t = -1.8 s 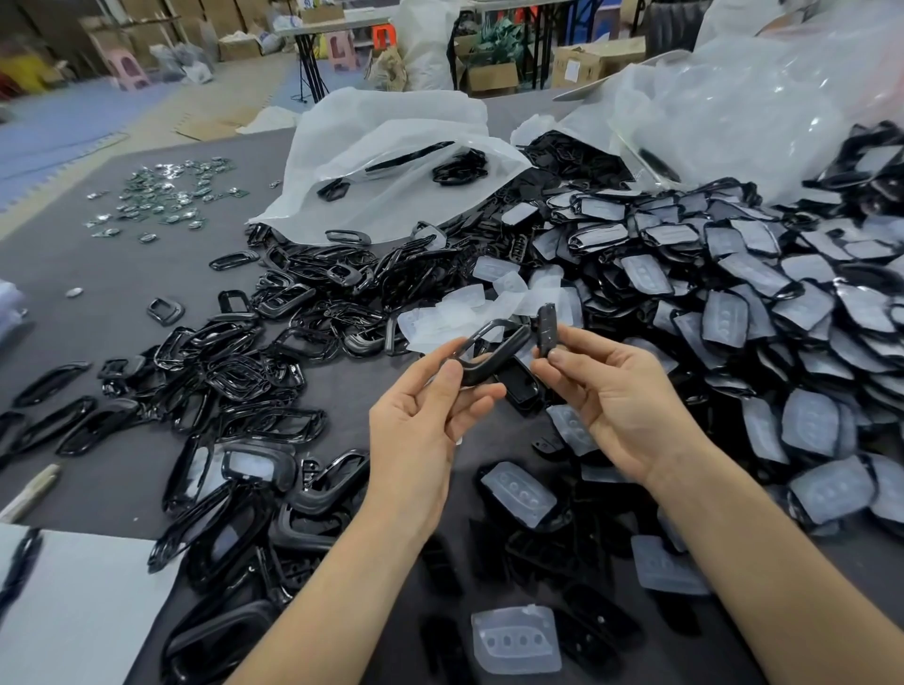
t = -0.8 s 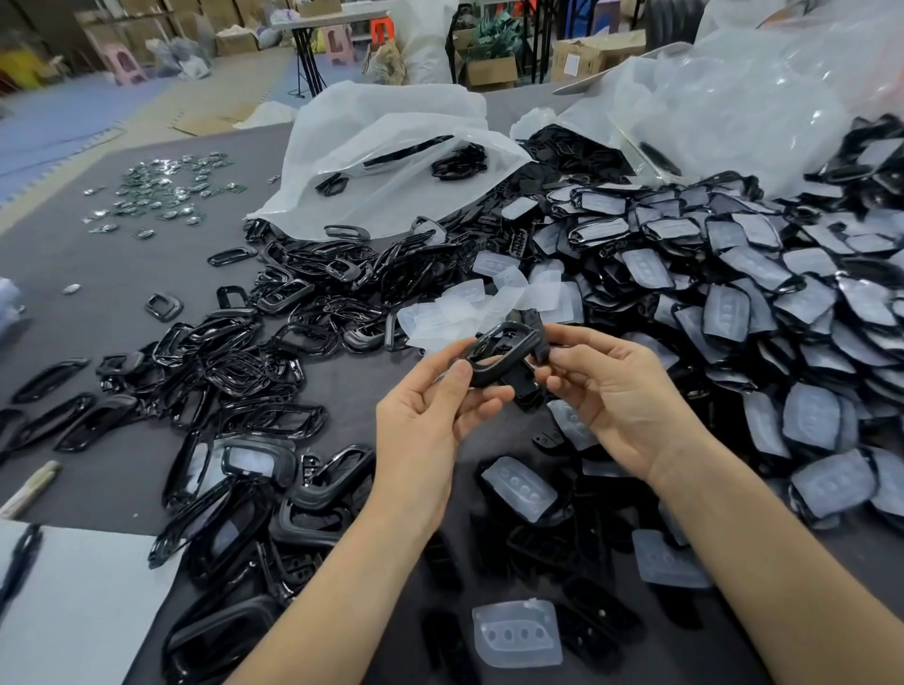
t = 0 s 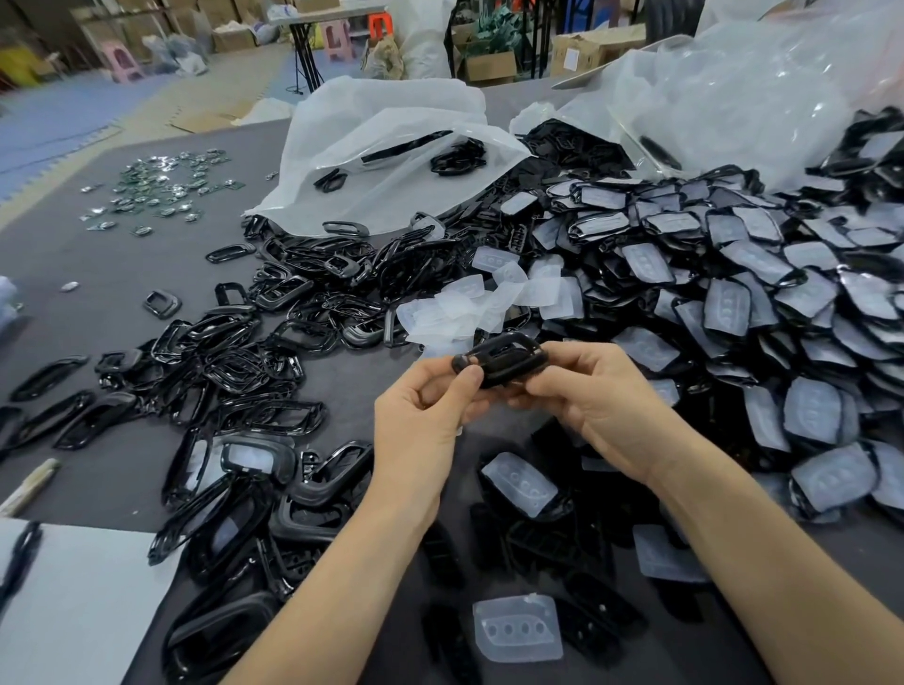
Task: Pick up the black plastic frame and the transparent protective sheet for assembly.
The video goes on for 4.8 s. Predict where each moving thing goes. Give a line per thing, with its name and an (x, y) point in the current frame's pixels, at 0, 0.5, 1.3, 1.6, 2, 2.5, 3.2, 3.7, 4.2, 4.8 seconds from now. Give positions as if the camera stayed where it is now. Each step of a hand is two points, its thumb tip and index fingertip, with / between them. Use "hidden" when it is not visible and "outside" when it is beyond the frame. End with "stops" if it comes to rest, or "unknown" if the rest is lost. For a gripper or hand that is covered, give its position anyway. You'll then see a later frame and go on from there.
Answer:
black plastic key fob frame: (501, 360) (506, 368) (510, 368) (503, 375) (501, 377) (504, 364) (394, 350) (404, 354) (453, 366) (454, 366)
black button insert: (506, 360) (507, 368) (510, 368) (503, 375) (501, 377) (504, 364) (396, 350) (405, 353) (454, 363) (455, 363)
translucent protective sheet: hidden hidden hidden hidden hidden hidden (439, 420) (454, 421) (506, 355) (498, 362)
left hand: (477, 370)/(479, 364) (490, 376)/(489, 366) (493, 377)/(498, 362) (483, 368)/(491, 370) (482, 367)/(496, 372) (490, 366)/(496, 366) (384, 350)/(391, 341) (395, 352)/(398, 345) (447, 361)/(454, 351) (452, 362)/(456, 353)
right hand: (518, 384)/(500, 374) (517, 368)/(504, 368) (516, 366)/(509, 374) (515, 372)/(508, 384) (514, 370)/(498, 382) (543, 338)/(523, 352) (485, 399)/(481, 392) (466, 430)/(462, 428) (512, 361)/(513, 339) (515, 359)/(511, 360)

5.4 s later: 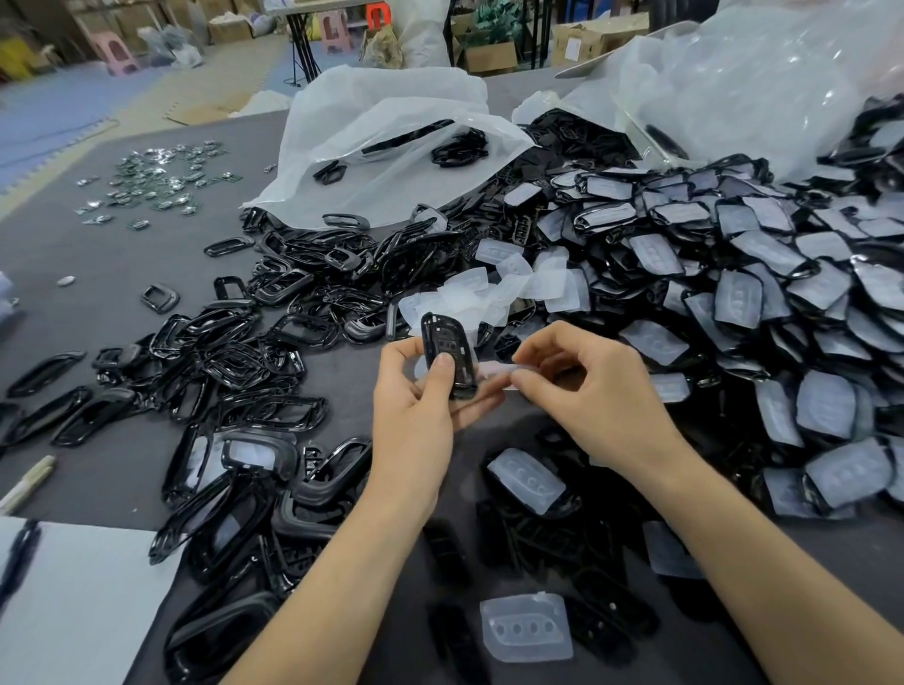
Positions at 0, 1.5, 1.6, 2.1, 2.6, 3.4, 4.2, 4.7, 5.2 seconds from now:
black plastic key fob frame: (449, 356) (493, 366) (492, 365) (498, 370) (516, 383) (522, 386) (532, 389) (525, 391) (520, 379)
translucent protective sheet: (497, 373) (505, 377) (507, 377) (512, 376) (523, 384) (520, 384) (533, 388) (526, 391) (520, 381)
left hand: (446, 353)/(447, 341) (503, 373)/(496, 361) (503, 371)/(497, 360) (501, 374)/(505, 363) (514, 386)/(523, 374) (526, 382)/(522, 376) (513, 376)/(537, 376) (510, 381)/(522, 380) (486, 357)/(530, 366)
right hand: (508, 373)/(514, 364) (524, 359)/(522, 352) (526, 358)/(516, 353) (520, 356)/(528, 351) (523, 361)/(546, 341) (529, 369)/(530, 348) (532, 365)/(527, 363) (528, 366)/(527, 362) (533, 359)/(536, 356)

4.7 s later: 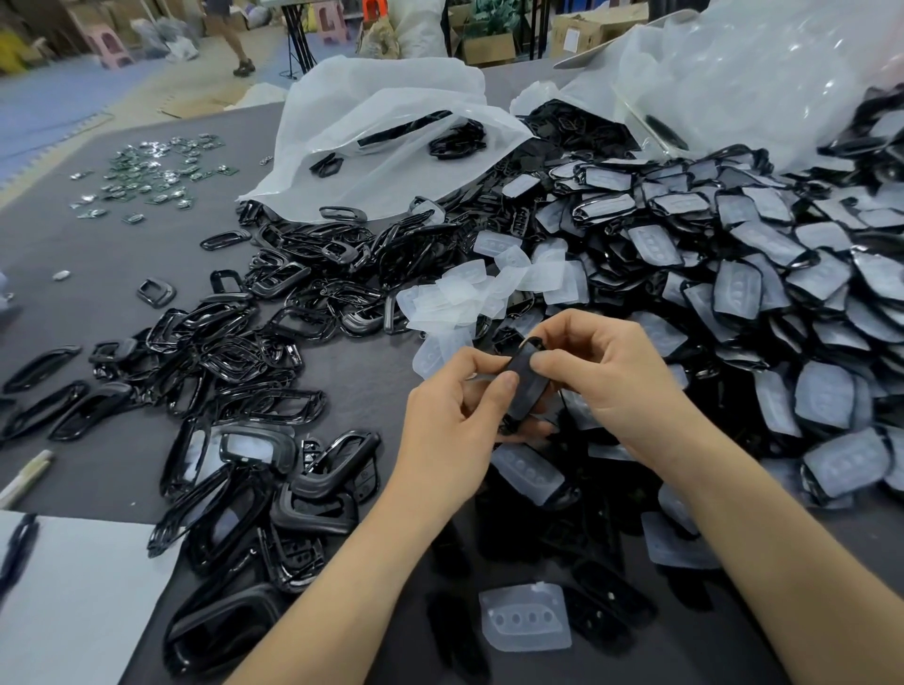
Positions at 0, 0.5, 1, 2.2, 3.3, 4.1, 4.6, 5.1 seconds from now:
black plastic key fob frame: (523, 383) (517, 371) (521, 362) (508, 362) (510, 388) (513, 379) (699, 193) hidden
translucent protective sheet: (524, 383) (517, 372) (521, 364) (508, 362) (511, 390) (514, 377) (699, 193) hidden
black plastic key fob frame: (335, 463) (335, 463) (335, 463) (335, 463) (335, 463) (335, 463) (335, 463) (342, 429)
left hand: (508, 373)/(520, 371) (484, 348)/(528, 357) (513, 372)/(524, 348) (513, 375)/(512, 348) (503, 361)/(506, 389) (446, 340)/(511, 359) (420, 337)/(487, 355) (390, 380)/(368, 373)
right hand: (526, 358)/(525, 353) (531, 351)/(534, 347) (536, 346)/(538, 340) (523, 365)/(515, 336) (514, 352)/(522, 359) (526, 343)/(529, 352) (725, 157)/(722, 173) (705, 164)/(714, 176)

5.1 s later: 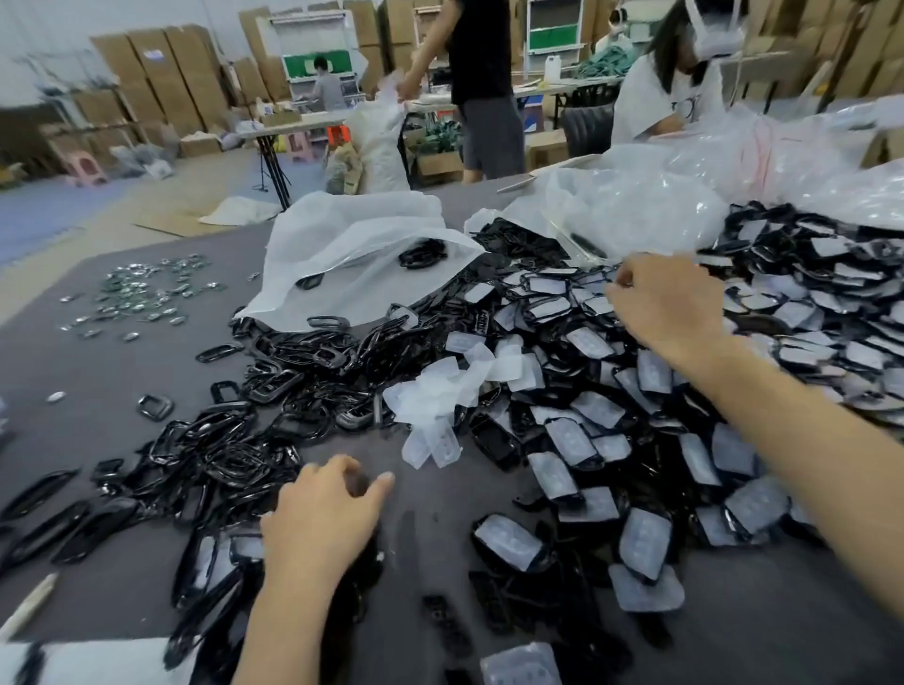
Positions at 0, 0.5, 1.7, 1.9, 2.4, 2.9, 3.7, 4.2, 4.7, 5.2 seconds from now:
black plastic key fob frame: (352, 518) (357, 488) (435, 474) (437, 470) (423, 447) (428, 448) (436, 439) (438, 438) (423, 426) (430, 423)
black button insert: hidden (465, 443) (461, 422) (452, 419) (453, 405) (456, 401) (477, 378) (477, 379) (475, 398) (465, 423)
left hand: (388, 469)/(367, 464) (376, 490)/(373, 444) (404, 444)/(409, 415) (414, 460)/(418, 430) (417, 441)/(418, 425) (416, 460)/(425, 419) (421, 460)/(426, 418) (425, 456)/(428, 415) (419, 442)/(418, 404) (426, 430)/(422, 397)
right hand: (616, 279)/(625, 285) (449, 433)/(446, 436) (455, 424)/(459, 420) (467, 423)/(451, 418) (461, 409)/(456, 386) (458, 409)/(459, 393) (486, 392)/(472, 374) (485, 393)/(475, 379) (471, 403)/(483, 402) (466, 428)/(467, 424)

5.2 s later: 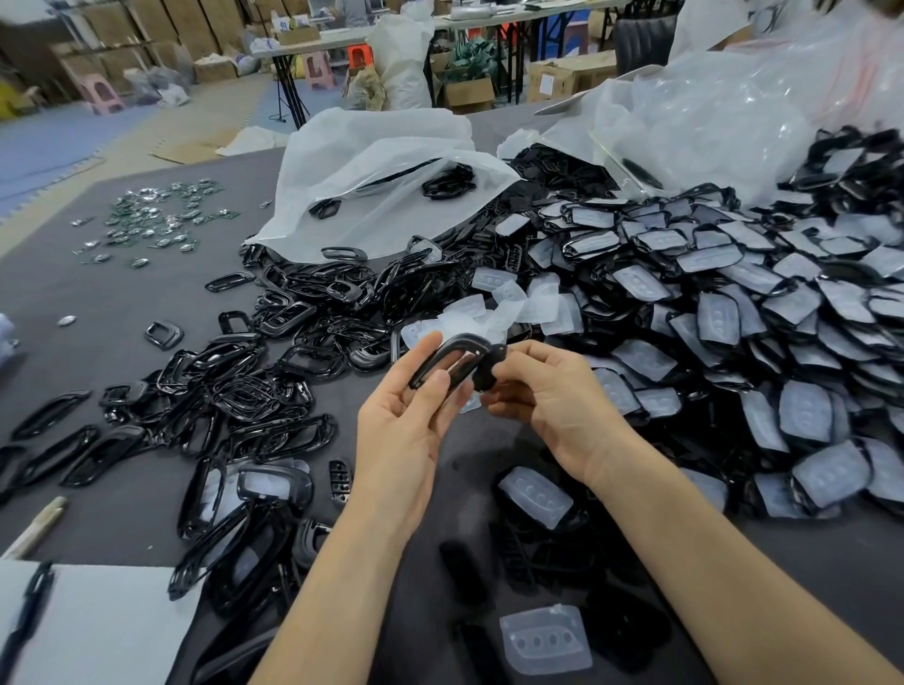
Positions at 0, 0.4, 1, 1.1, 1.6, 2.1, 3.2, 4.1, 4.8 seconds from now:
black plastic key fob frame: (451, 363) (455, 370) (464, 377) (466, 378) (460, 359) (460, 379) (427, 398) (442, 384) (444, 386)
black button insert: (489, 367) (479, 374) (469, 377) (469, 378) (461, 363) (460, 379) (429, 398) (444, 382) (445, 384)
translucent protective sheet: (469, 400) (469, 400) (469, 400) (469, 400) (469, 400) hidden (465, 385) (483, 370) (467, 385)
left hand: (445, 372)/(441, 336) (453, 379)/(448, 339) (466, 393)/(460, 346) (467, 393)/(461, 347) (438, 368)/(462, 367) (430, 372)/(469, 379) (425, 392)/(439, 383) (438, 375)/(457, 364) (441, 374)/(456, 357)
right hand: (489, 372)/(491, 368) (495, 369)/(481, 353) (485, 374)/(471, 364) (481, 382)/(471, 367) (487, 363)/(479, 356) (469, 402)/(463, 384) (478, 364)/(481, 373) (484, 365)/(479, 363) (468, 369)/(473, 366)

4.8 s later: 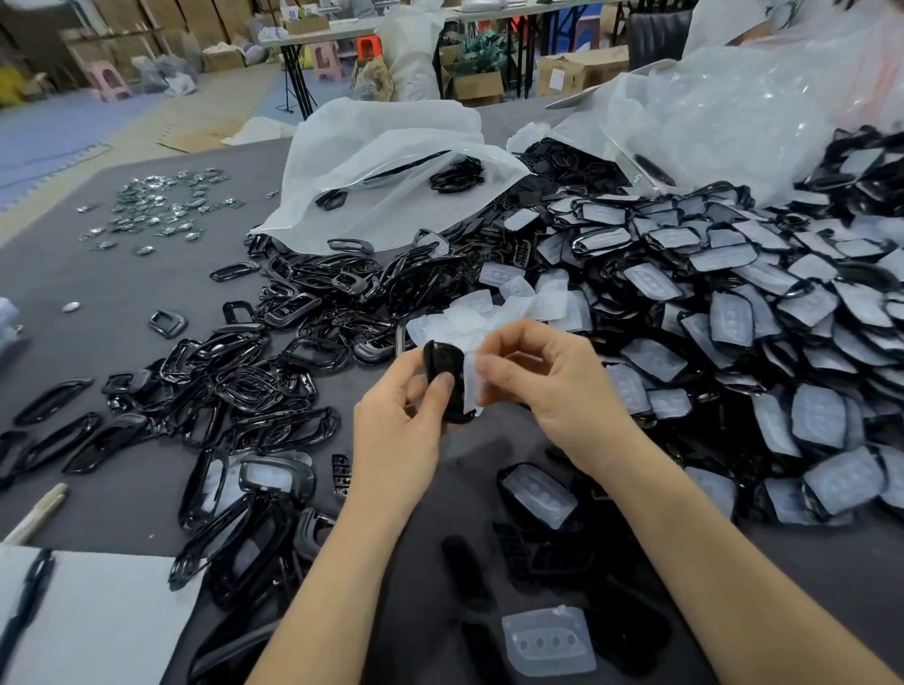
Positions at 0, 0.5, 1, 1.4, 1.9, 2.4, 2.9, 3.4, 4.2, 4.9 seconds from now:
black plastic key fob frame: (449, 381) (455, 382) (456, 395) (452, 388) (462, 389) (478, 392) (490, 403) (489, 403) (492, 403) (491, 394)
translucent protective sheet: (473, 381) (483, 374) (491, 355) (466, 386) (466, 397) (475, 394) (485, 401) (490, 400) (493, 404) (491, 395)
left hand: (446, 369)/(462, 352) (453, 377)/(467, 360) (454, 384)/(464, 367) (465, 392)/(473, 368) (471, 384)/(482, 379) (475, 400)/(498, 378) (494, 410)/(518, 384) (475, 393)/(503, 380) (472, 392)/(504, 382) (461, 391)/(487, 372)
right hand: (475, 365)/(480, 361) (484, 356)/(491, 352) (508, 342)/(512, 339) (471, 377)/(474, 374) (471, 375)/(472, 374) (476, 374)/(497, 359) (493, 383)/(479, 367) (495, 380)/(486, 363) (486, 368)/(488, 367) (488, 370)/(492, 367)

